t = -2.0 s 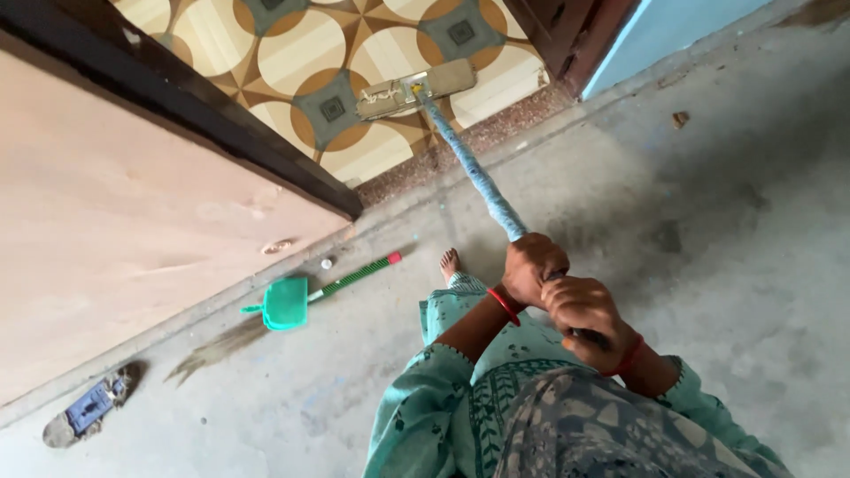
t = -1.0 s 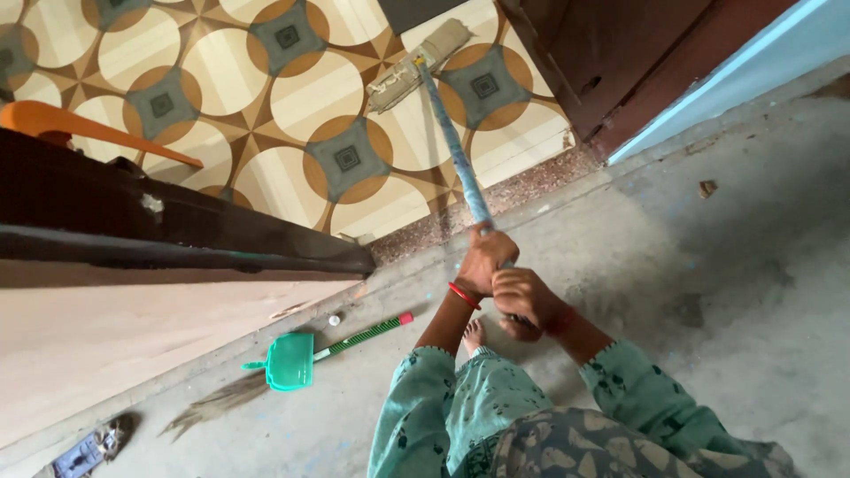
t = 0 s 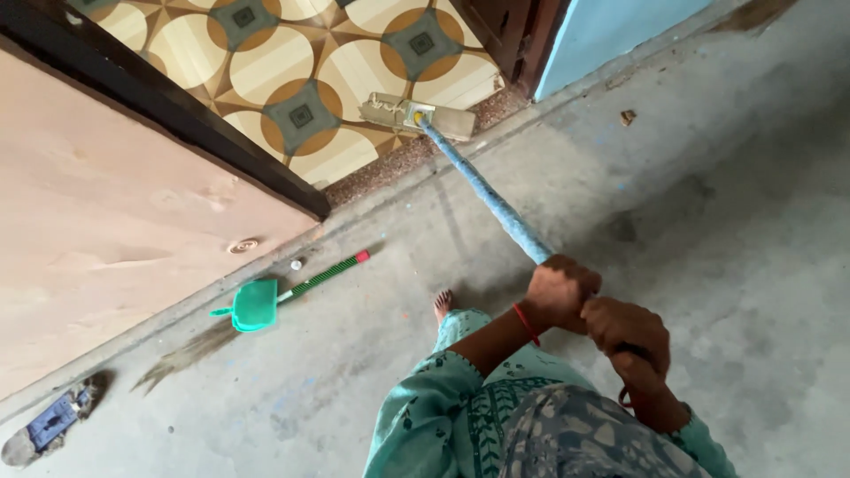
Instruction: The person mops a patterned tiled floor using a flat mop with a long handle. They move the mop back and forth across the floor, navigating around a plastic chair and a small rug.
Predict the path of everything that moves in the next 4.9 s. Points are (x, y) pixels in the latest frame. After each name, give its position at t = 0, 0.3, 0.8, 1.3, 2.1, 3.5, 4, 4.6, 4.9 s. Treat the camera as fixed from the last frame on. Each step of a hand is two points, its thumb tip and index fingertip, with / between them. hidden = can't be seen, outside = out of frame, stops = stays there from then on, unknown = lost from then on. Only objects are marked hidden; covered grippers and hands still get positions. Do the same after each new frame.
flat mop with long blue handle: (494, 203) (485, 187) (444, 92) (496, 123) (580, 201) (557, 237) (501, 125) (411, 10) outside
left hand: (593, 312)/(587, 291) (580, 297)/(573, 283) (531, 187)/(518, 178) (589, 201)/(573, 196) (717, 282)/(700, 274) (701, 307)/(684, 299) (625, 172)/(610, 175) (519, 68)/(509, 70) (467, 30)/(458, 33)
right hand: (616, 355)/(610, 352) (605, 338)/(592, 335) (519, 184)/(523, 194) (600, 218)/(602, 222) (796, 346)/(781, 339) (786, 402)/(766, 378) (678, 217)/(671, 208) (540, 76)/(541, 80) (472, 32)/(480, 34)

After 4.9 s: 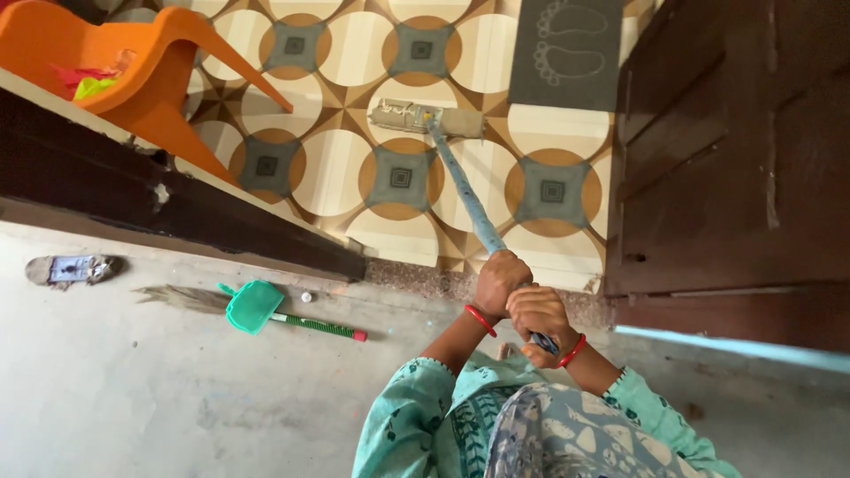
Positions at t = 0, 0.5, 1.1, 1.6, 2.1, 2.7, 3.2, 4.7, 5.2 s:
flat mop with long blue handle: (473, 206) (420, 143) (365, 93) (384, 26) outside outside outside outside outside
left hand: (534, 289)/(524, 286) (477, 228)/(468, 227) (427, 168)/(417, 170) (442, 97)/(433, 98) (487, 50)/(481, 47) outside outside outside outside
right hand: (523, 351)/(535, 336) (442, 270)/(461, 260) (378, 198)/(400, 197) (413, 118)/(429, 111) (482, 61)/(485, 52) outside outside outside outside

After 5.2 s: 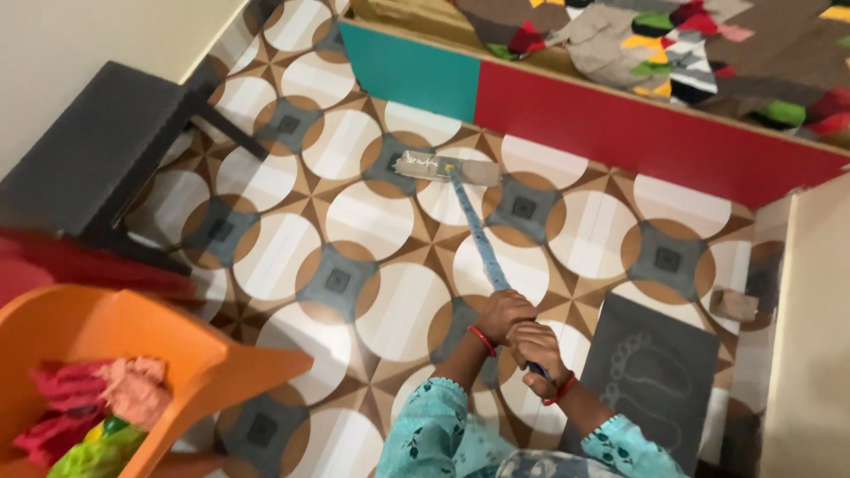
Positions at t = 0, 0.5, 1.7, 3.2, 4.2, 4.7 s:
flat mop with long blue handle: (485, 250) (470, 228) (471, 279) (412, 385) (433, 229) (394, 355)
left hand: (535, 329)/(525, 322) (513, 310)/(505, 307) (495, 371)/(482, 364) (444, 477)/(435, 467) (443, 318)/(432, 313) (423, 439)/(410, 428)
right hand: (527, 374)/(528, 363) (495, 349)/(505, 342) (462, 443)/(476, 423) outside (393, 354)/(410, 349) outside

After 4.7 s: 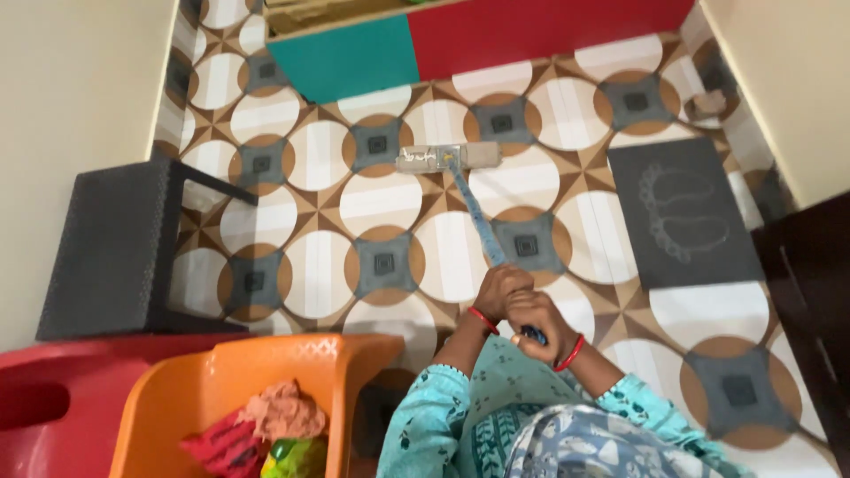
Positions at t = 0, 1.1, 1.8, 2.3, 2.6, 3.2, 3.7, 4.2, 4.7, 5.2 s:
flat mop with long blue handle: (483, 228) (469, 137) (462, 185) (473, 246) (459, 193) (451, 128) (493, 186) (557, 245) (598, 318) (574, 308)
left hand: (536, 295)/(521, 293) (507, 211)/(496, 210) (505, 254)/(495, 254) (540, 312)/(529, 309) (521, 264)/(506, 263) (501, 186)/(493, 190) (550, 232)/(542, 235) (619, 288)/(609, 291) (668, 362)/(661, 369) (661, 359)/(649, 368)
right hand: (513, 340)/(529, 329) (482, 228)/(495, 229) (482, 286)/(496, 279) (533, 373)/(540, 357) (505, 302)/(513, 293) (483, 203)/(496, 200) (561, 269)/(567, 256) (666, 342)/(664, 323) (748, 454)/(734, 424) (717, 441)/(719, 427)

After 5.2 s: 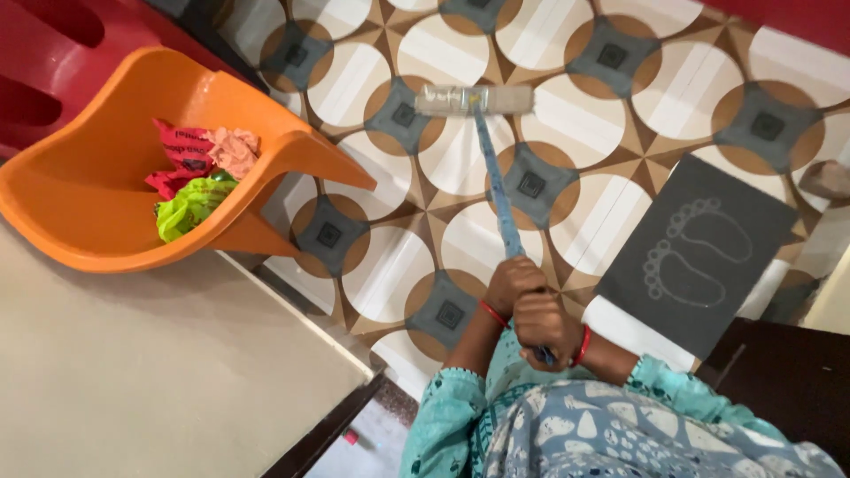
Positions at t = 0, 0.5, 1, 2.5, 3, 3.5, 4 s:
flat mop with long blue handle: (501, 203) (485, 95) (485, 13) outside outside outside outside
left hand: (551, 290)/(536, 290) (525, 179)/(521, 176) (525, 97)/(518, 98) (548, 77)/(539, 77) (514, 39)/(507, 40) outside outside
right hand: (522, 348)/(535, 343) (493, 201)/(502, 203) (496, 103)/(507, 102) (531, 80)/(543, 72) (490, 30)/(500, 29) outside outside

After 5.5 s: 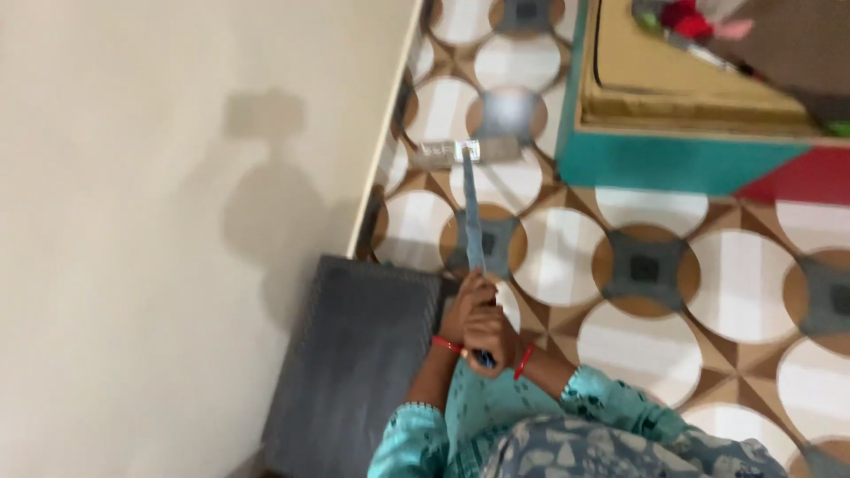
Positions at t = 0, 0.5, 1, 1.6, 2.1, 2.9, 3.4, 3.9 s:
flat mop with long blue handle: (474, 235) (441, 214) (435, 144) (411, 127) (482, 178) (575, 203) (558, 172) (495, 118)
left hand: (492, 304)/(490, 301) (472, 288)/(465, 285) (464, 210)/(459, 208) (442, 190)/(437, 191) (526, 239)/(519, 239) (603, 260)/(602, 264) (595, 233)/(595, 232) (548, 173)/(543, 175)
right hand: (473, 354)/(480, 351) (447, 326)/(458, 328) (431, 217)/(435, 219) (411, 208)/(418, 207) (516, 281)/(524, 277) (613, 302)/(621, 299) (595, 274)/(606, 270) (549, 196)/(557, 188)

